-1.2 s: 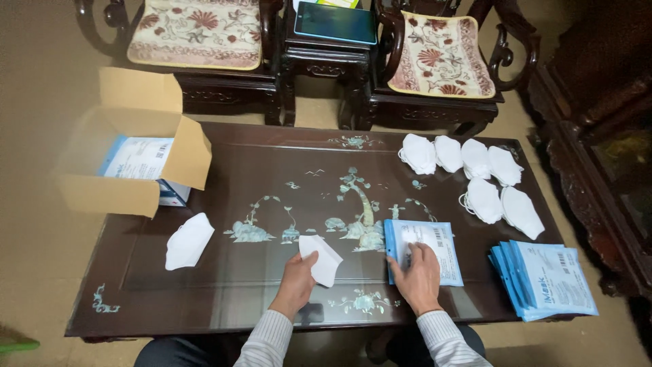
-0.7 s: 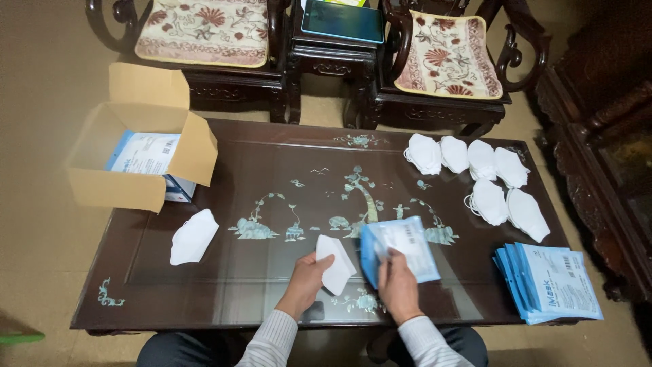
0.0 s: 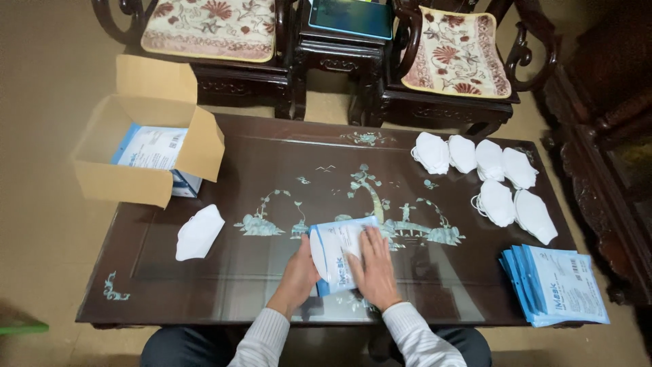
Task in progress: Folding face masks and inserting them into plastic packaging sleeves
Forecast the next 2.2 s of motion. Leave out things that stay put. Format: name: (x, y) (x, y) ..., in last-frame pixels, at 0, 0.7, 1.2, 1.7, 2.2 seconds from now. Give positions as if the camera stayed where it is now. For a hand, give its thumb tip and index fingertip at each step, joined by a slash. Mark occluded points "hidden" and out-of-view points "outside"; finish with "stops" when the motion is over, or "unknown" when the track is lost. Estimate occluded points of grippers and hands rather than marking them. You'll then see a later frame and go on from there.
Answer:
blue and white plastic mask sleeve: (346, 254) (350, 255) (347, 256) (351, 257) (432, 253)
left hand: (306, 236)/(332, 238) (345, 251)/(342, 252) (337, 251)/(340, 252) (317, 249)/(310, 244) (276, 250)/(273, 243)
right hand: (350, 259)/(361, 232) (354, 262)/(360, 234) (348, 264)/(354, 235) (345, 262)/(355, 236) (427, 257)/(434, 237)

